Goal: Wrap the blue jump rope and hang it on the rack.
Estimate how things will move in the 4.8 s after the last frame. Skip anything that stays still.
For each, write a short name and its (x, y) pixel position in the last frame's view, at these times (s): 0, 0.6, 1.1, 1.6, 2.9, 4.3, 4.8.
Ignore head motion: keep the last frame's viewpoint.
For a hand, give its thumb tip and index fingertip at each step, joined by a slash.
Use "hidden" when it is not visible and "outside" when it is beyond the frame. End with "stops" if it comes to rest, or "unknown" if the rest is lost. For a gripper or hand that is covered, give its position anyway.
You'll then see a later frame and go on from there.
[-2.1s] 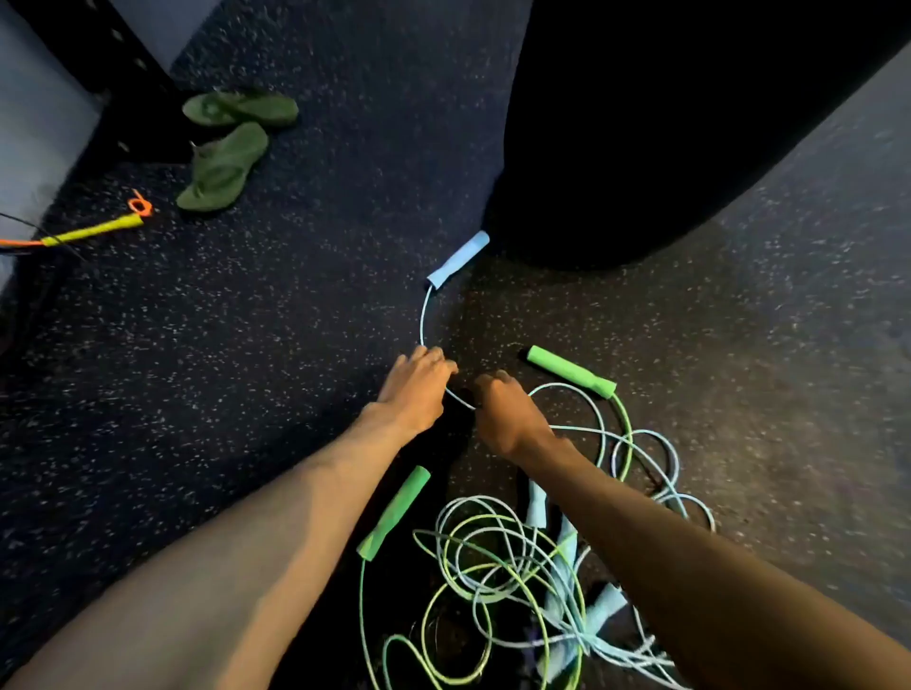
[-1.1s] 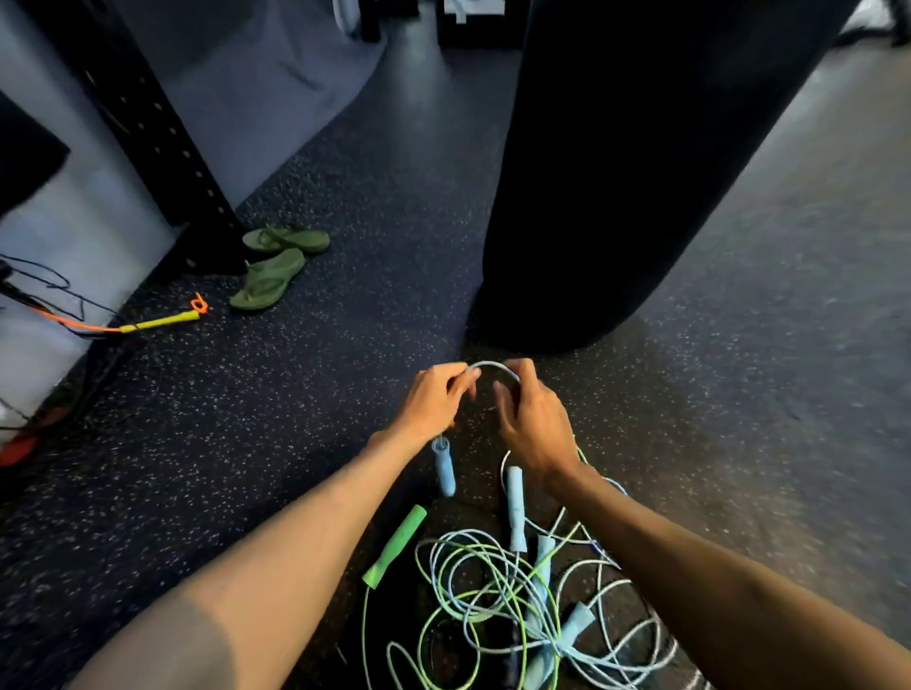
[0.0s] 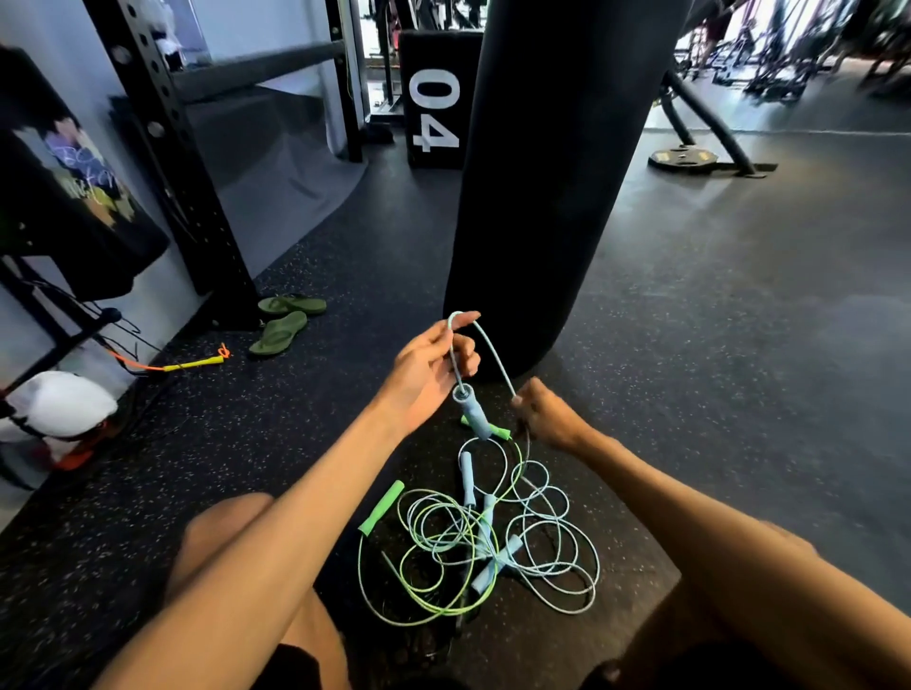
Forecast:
light blue jump rope: (477, 334) (418, 380) (451, 386) (460, 377) (456, 404) (448, 409) (465, 397)
left hand: (450, 332)/(474, 321) (413, 316)/(430, 318) (462, 366)/(473, 391) (444, 342)/(451, 354) (463, 376)/(464, 402) (461, 383)/(460, 405) (464, 359)/(457, 383)
right hand: (511, 405)/(519, 406) (470, 420)/(472, 424) (489, 360)/(487, 367) (503, 365)/(506, 369) (472, 371)/(493, 371) (472, 382)/(475, 389) (491, 368)/(500, 376)

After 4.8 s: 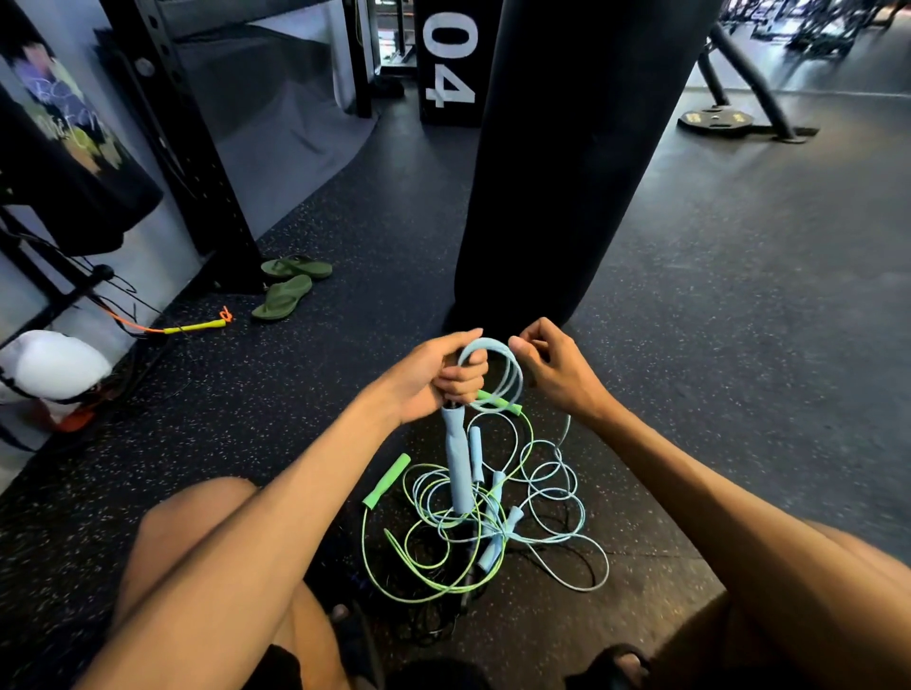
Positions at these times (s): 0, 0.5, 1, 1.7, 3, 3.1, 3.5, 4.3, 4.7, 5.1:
light blue jump rope: (481, 373) (431, 333) (440, 353) (480, 381) (472, 389) (479, 389) (478, 353) (457, 345) (485, 388) (481, 384)
left hand: (482, 331)/(473, 358) (396, 290)/(411, 301) (443, 320)/(449, 338) (485, 341)/(479, 370) (481, 366)/(474, 396) (488, 366)/(477, 400) (462, 312)/(459, 336) (461, 322)/(467, 340) (482, 374)/(480, 392) (482, 348)/(464, 369)
right hand: (511, 342)/(521, 351) (492, 409)/(502, 399) (482, 384)/(483, 392) (507, 341)/(522, 352) (488, 364)/(496, 375) (498, 352)/(507, 364) (511, 353)/(517, 360) (482, 396)/(486, 409) (497, 352)/(499, 379) (525, 328)/(524, 353)

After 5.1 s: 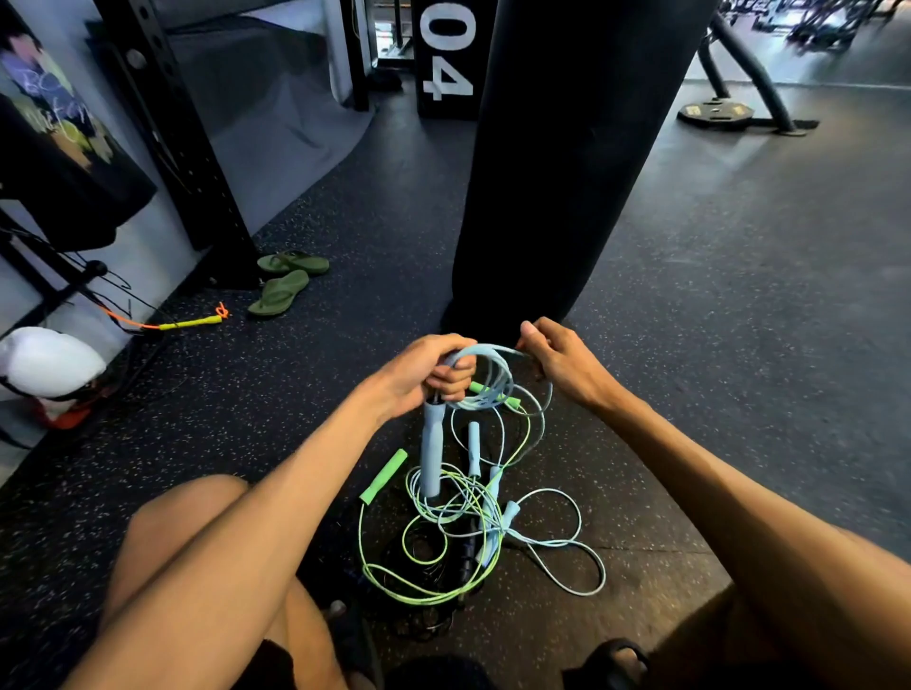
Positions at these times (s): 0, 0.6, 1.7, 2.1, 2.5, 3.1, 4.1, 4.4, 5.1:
light blue jump rope: (477, 380) (446, 329) (456, 332) (487, 393) (466, 328) (418, 328) (448, 330) (418, 311) (467, 354)
left hand: (478, 344)/(459, 365) (420, 294)/(433, 304) (467, 333)/(466, 348) (498, 350)/(485, 385) (439, 289)/(450, 310) (416, 291)/(434, 306) (423, 281)/(415, 318) (370, 273)/(398, 298) (470, 332)/(471, 357)
right hand: (521, 323)/(520, 348) (504, 395)/(515, 401) (479, 388)/(481, 400) (519, 321)/(514, 341) (516, 343)/(518, 362) (486, 431)/(494, 430) (516, 345)/(519, 374) (507, 412)/(523, 417) (489, 363)/(483, 380)

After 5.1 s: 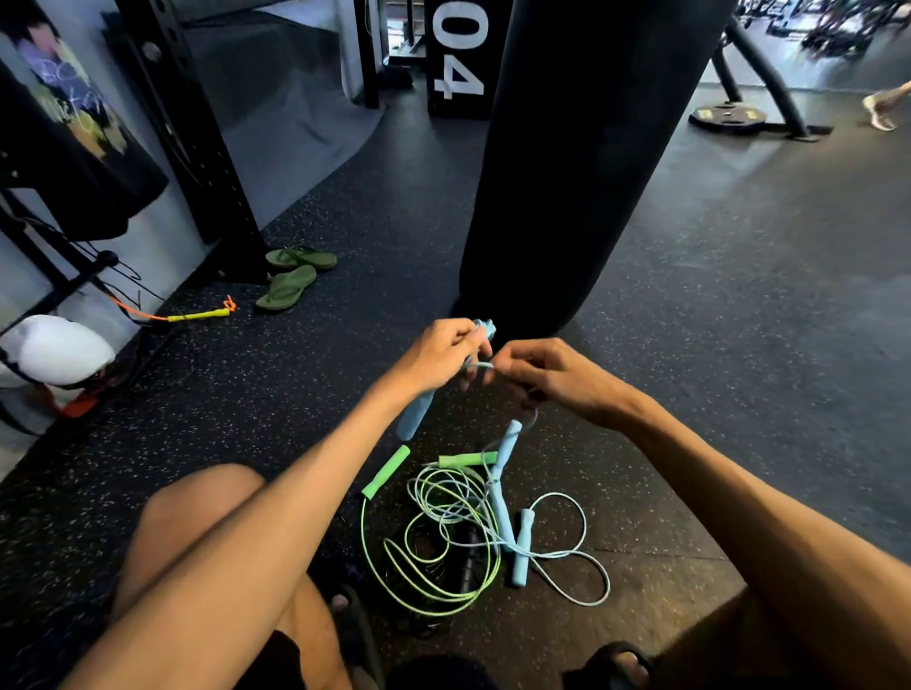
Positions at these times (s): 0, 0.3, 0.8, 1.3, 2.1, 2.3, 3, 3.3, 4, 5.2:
light blue jump rope: (477, 351) (492, 387) (473, 331) (434, 324) (482, 390) (481, 370) (300, 373) (145, 437) (13, 457) outside
left hand: (480, 330)/(480, 355) (503, 345)/(497, 383) (449, 287)/(453, 312) (430, 284)/(446, 297) (497, 345)/(478, 381) (483, 324)/(468, 358) (259, 357)/(265, 373) (104, 429)/(116, 436) outside outside
right hand: (499, 361)/(492, 379) (522, 331)/(519, 351) (518, 358)/(522, 365) (493, 428)/(500, 427) (503, 357)/(517, 360) (516, 342)/(527, 352) (327, 341)/(325, 367) (184, 404)/(181, 414) (40, 426)/(38, 431) outside

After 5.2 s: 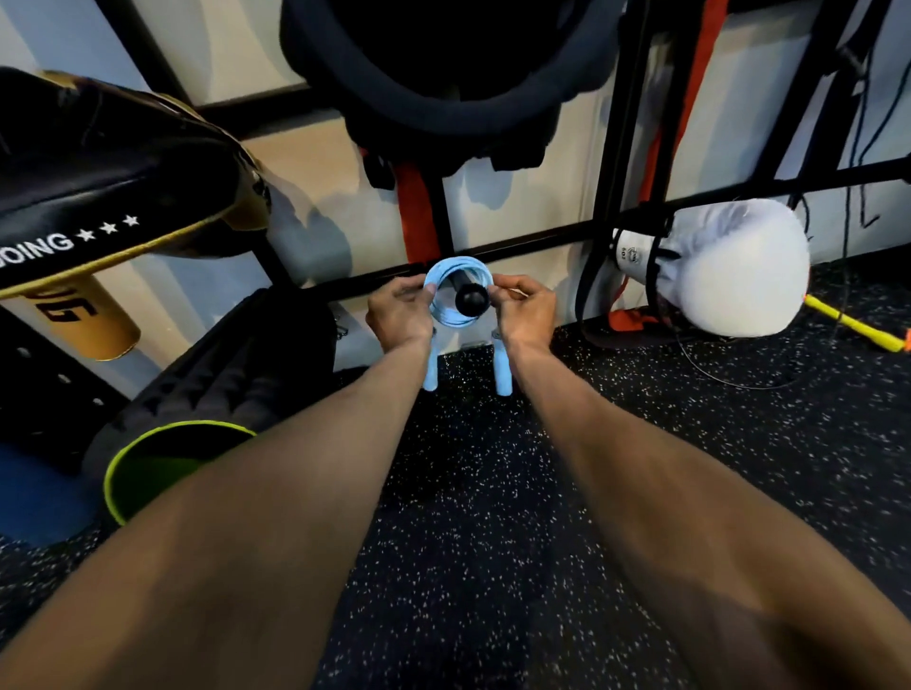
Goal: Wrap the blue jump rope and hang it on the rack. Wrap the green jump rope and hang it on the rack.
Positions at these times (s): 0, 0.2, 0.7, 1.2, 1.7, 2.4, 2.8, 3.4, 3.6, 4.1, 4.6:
light blue jump rope: (460, 296) (459, 297) (489, 405) stops
left hand: (430, 293)/(425, 284) (439, 311)/(423, 289) (598, 466)/(612, 471) outside outside outside unknown
right hand: (488, 294)/(488, 282) (491, 321)/(495, 297) (712, 517)/(696, 512) outside outside unknown

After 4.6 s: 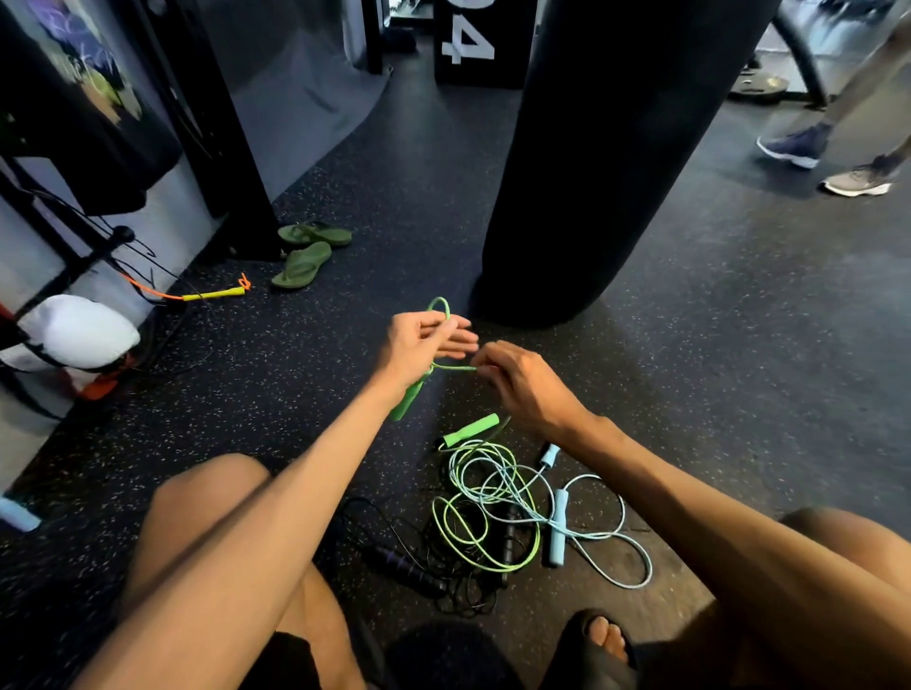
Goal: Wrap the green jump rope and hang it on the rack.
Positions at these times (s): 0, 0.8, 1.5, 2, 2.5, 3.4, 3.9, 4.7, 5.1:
green jump rope: (438, 366) (468, 362) (430, 352) (460, 378) (472, 344) (457, 369) (479, 374) (433, 334) (448, 351)
left hand: (455, 325)/(468, 327) (458, 307)/(462, 326) (431, 299)/(450, 312) (485, 350)/(485, 380) (453, 298)/(459, 314) (461, 338)/(470, 353) (490, 337)/(484, 368) (415, 296)/(428, 296) (453, 322)/(464, 334)
right hand: (482, 365)/(478, 369) (495, 346)/(500, 357) (469, 390)/(472, 400) (498, 331)/(498, 339) (500, 358)/(501, 359) (487, 374)/(490, 384) (499, 333)/(519, 342) (495, 414)/(504, 405) (487, 374)/(486, 381)

